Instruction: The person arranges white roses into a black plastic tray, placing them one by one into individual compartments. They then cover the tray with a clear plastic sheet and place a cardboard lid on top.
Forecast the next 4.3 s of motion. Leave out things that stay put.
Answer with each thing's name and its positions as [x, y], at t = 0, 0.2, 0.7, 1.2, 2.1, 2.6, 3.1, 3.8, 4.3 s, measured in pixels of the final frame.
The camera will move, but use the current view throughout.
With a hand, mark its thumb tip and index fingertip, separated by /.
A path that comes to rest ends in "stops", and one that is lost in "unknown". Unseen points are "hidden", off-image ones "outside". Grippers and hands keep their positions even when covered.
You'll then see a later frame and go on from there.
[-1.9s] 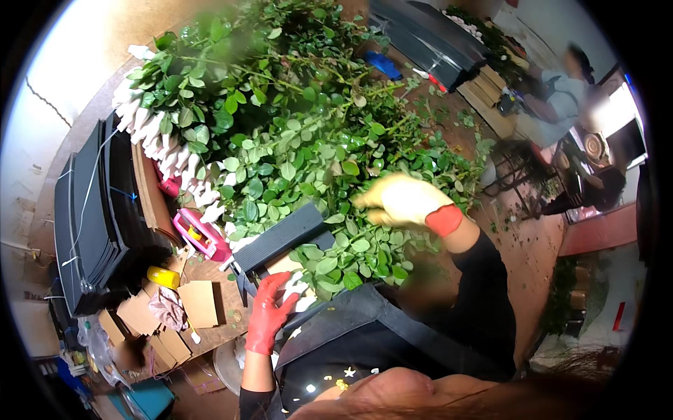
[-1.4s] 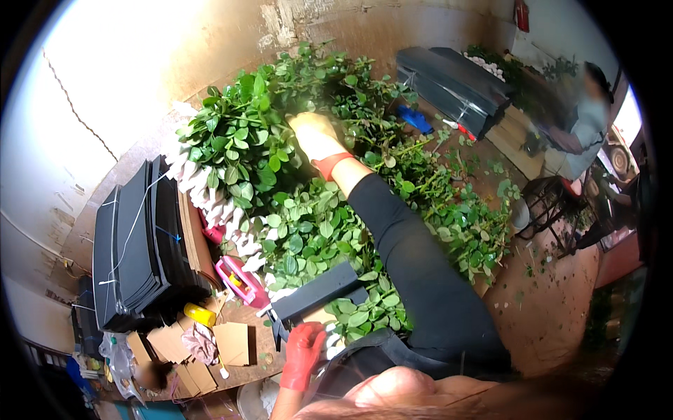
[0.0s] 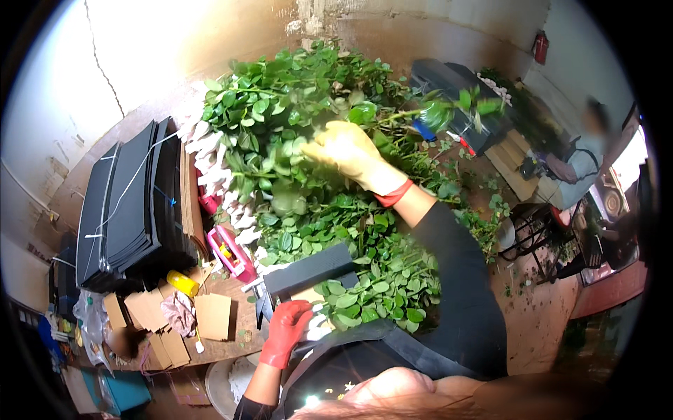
leafy rose stem: [316, 147] [327, 146] [299, 160] [344, 166] hidden hidden hidden hidden hidden
leafy rose stem: hidden hidden hidden hidden [255, 184] [335, 267] [364, 293] hidden hidden
leafy rose stem: hidden hidden hidden hidden hidden hidden hidden [287, 77] [328, 228]
left hand: [312, 314]/[310, 307] [310, 315]/[308, 308] [310, 311]/[309, 305] [317, 311]/[316, 304] [313, 314]/[311, 306] [308, 312]/[295, 290] [310, 317]/[305, 295] [310, 318]/[302, 298] [306, 315]/[293, 293]
right hand: [324, 150]/[317, 146] [356, 143]/[333, 140] [333, 152]/[312, 146] [373, 159]/[370, 159] [314, 152]/[288, 145] [372, 245]/[354, 243] [389, 271]/[377, 257] [348, 91]/[321, 77] [392, 201]/[361, 196]

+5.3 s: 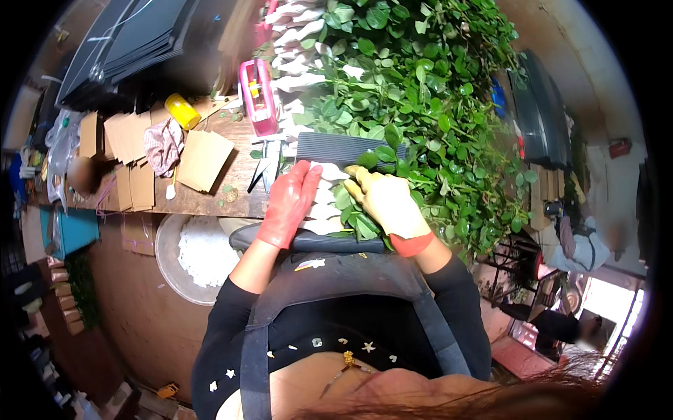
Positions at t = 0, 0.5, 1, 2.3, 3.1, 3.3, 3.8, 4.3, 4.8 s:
leafy rose stem: [384, 176] [377, 180] [374, 189] [375, 177] stops
white mesh bud sleeves: [326, 199] [326, 199] [326, 199] [314, 214] [301, 224] [236, 227] hidden hidden hidden
left hand: [319, 173]/[311, 177] [287, 180]/[284, 182] [289, 179]/[282, 188] [310, 212]/[301, 210] [297, 218]/[295, 221] [229, 231]/[224, 231] [321, 233]/[310, 179] [324, 226]/[316, 187] [323, 207]/[315, 194]
right hand: [349, 181]/[355, 173] [347, 183]/[354, 177] [349, 184]/[349, 178] [341, 214]/[356, 212] [344, 225]/[344, 221] [350, 226]/[345, 224] [345, 224]/[345, 219] [343, 220]/[342, 214] [343, 205]/[342, 190]

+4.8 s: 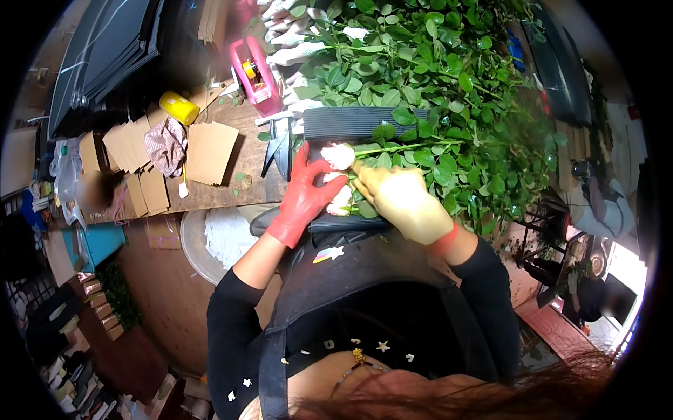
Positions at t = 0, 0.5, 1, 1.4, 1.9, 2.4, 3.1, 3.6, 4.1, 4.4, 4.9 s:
black corrugated rose bouquet wrapper: [360, 166] [360, 166] [360, 166] [360, 166] [360, 166] [360, 166] [360, 166] [360, 166] [363, 175] [366, 184] [359, 166]
small cardboard piece: [210, 152] [210, 152] [210, 152] [210, 152] [210, 152] [210, 152] [209, 139] [356, 179] [345, 177] [350, 177] hidden
left hand: [344, 184]/[334, 170] [344, 179]/[322, 149] [343, 170]/[328, 155] [345, 168]/[331, 154] [346, 168]/[328, 151] [344, 169]/[328, 152] [217, 160]/[204, 155] [302, 179]/[302, 166] [346, 202]/[349, 156] [347, 200]/[356, 146] [342, 156]/[348, 143]
right hand: [365, 180]/[363, 163] [366, 171]/[366, 169] [362, 178]/[353, 150] [358, 178]/[343, 148] [377, 165]/[346, 151] [364, 173]/[345, 150] [384, 176]/[375, 149] [367, 175]/[370, 181] [380, 204]/[394, 218] [404, 238]/[402, 228] [367, 163]/[371, 149]

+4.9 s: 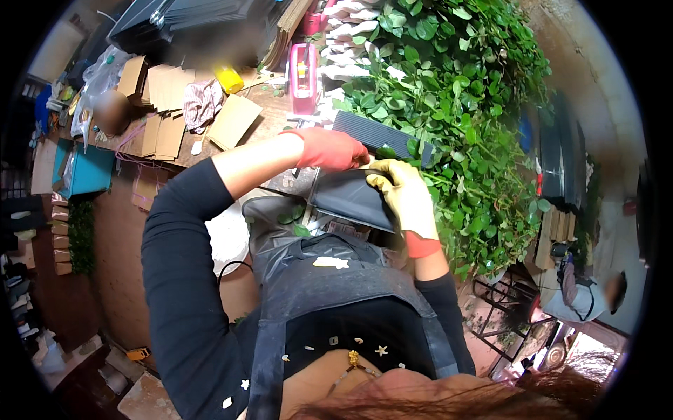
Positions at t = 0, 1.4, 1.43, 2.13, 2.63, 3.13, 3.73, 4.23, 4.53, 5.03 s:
black corrugated rose bouquet wrapper: [363, 181] [367, 180] [367, 181] [362, 183] [363, 181] [358, 181] [356, 181] [357, 179] [373, 183] [374, 188]
black and silver stapler: [300, 142] [300, 142] [300, 142] [309, 177] [315, 184] [302, 167] [313, 145] [305, 149] [318, 207] [426, 212]
left hand: [352, 167]/[359, 159] [338, 199]/[334, 182] [334, 196]/[328, 177] [292, 196]/[304, 168] [295, 198]/[302, 177] [293, 196]/[307, 179] [306, 137]/[309, 128] [276, 145]/[291, 129] [341, 250]/[329, 160] [358, 223]/[392, 167]
right hand: [371, 179]/[378, 169] [377, 206]/[367, 182] [376, 207]/[366, 183] [379, 209]/[370, 183] [380, 204]/[367, 179] [389, 204]/[373, 179] [386, 206]/[374, 178] [374, 204]/[368, 180] [308, 248]/[334, 168] [401, 223]/[414, 207]

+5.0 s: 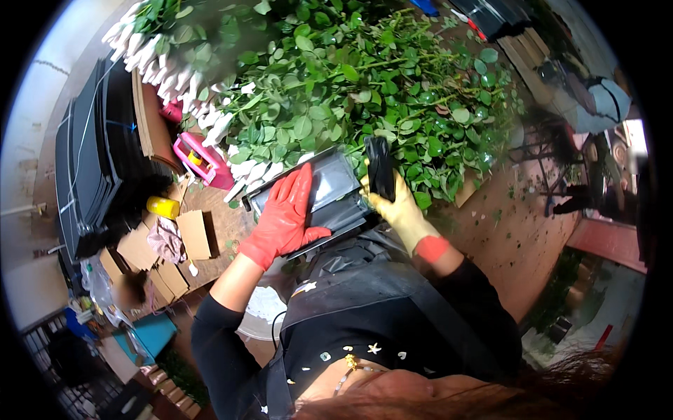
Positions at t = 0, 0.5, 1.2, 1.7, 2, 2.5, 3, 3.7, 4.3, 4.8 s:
black corrugated rose bouquet wrapper: [313, 199] [312, 202] [307, 202] [304, 207] [304, 207] [304, 207] [304, 207] [304, 207] [307, 198] [295, 201]
black and silver stapler: [380, 168] [376, 202] [383, 184] [228, 217] [239, 228] stops
left hand: [329, 234]/[310, 169] [326, 224]/[323, 180] [328, 240]/[317, 193] [245, 223]/[204, 208] [233, 205]/[213, 199] [208, 170]/[220, 178] [269, 206]/[274, 220] [201, 174]/[206, 179] [218, 215]/[229, 213] [220, 202]/[222, 205]
right hand: [368, 196]/[367, 173] [392, 229]/[396, 189] [389, 209]/[386, 177] [349, 186]/[336, 159] [369, 204]/[359, 174] [340, 224]/[320, 206] [359, 204]/[343, 182] [293, 219]/[291, 205] [254, 236]/[257, 242] [248, 241]/[254, 246]

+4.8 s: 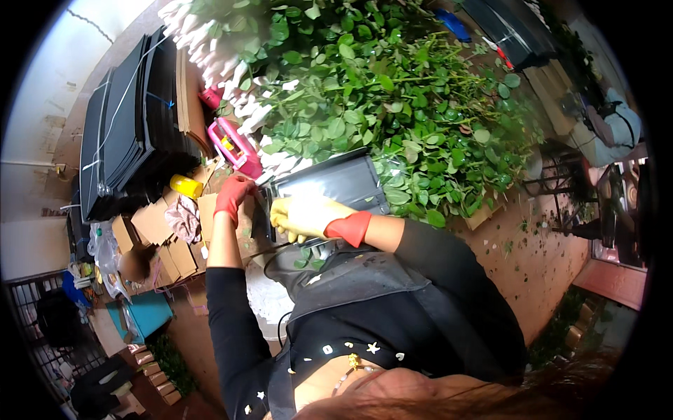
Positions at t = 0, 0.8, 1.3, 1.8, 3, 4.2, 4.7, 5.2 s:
black corrugated rose bouquet wrapper: [328, 194] [337, 197] [337, 197] [333, 186] [577, 264] [497, 262] stops
large cardboard sheet: hidden hidden hidden hidden [512, 242] [463, 183] [470, 188] [455, 251]
left hand: [253, 184]/[254, 187] [364, 125]/[375, 92] [252, 195]/[243, 178] [234, 222]/[229, 210] [468, 249]/[478, 210] [396, 222]/[411, 206] [443, 245]/[448, 233] [440, 219]/[438, 218]
right hand: [276, 220]/[281, 227] [390, 222]/[383, 230] [348, 255]/[332, 235] [286, 253]/[304, 228] [573, 322]/[577, 296] [474, 219]/[477, 222] [489, 231]/[486, 234] [466, 333]/[472, 331]

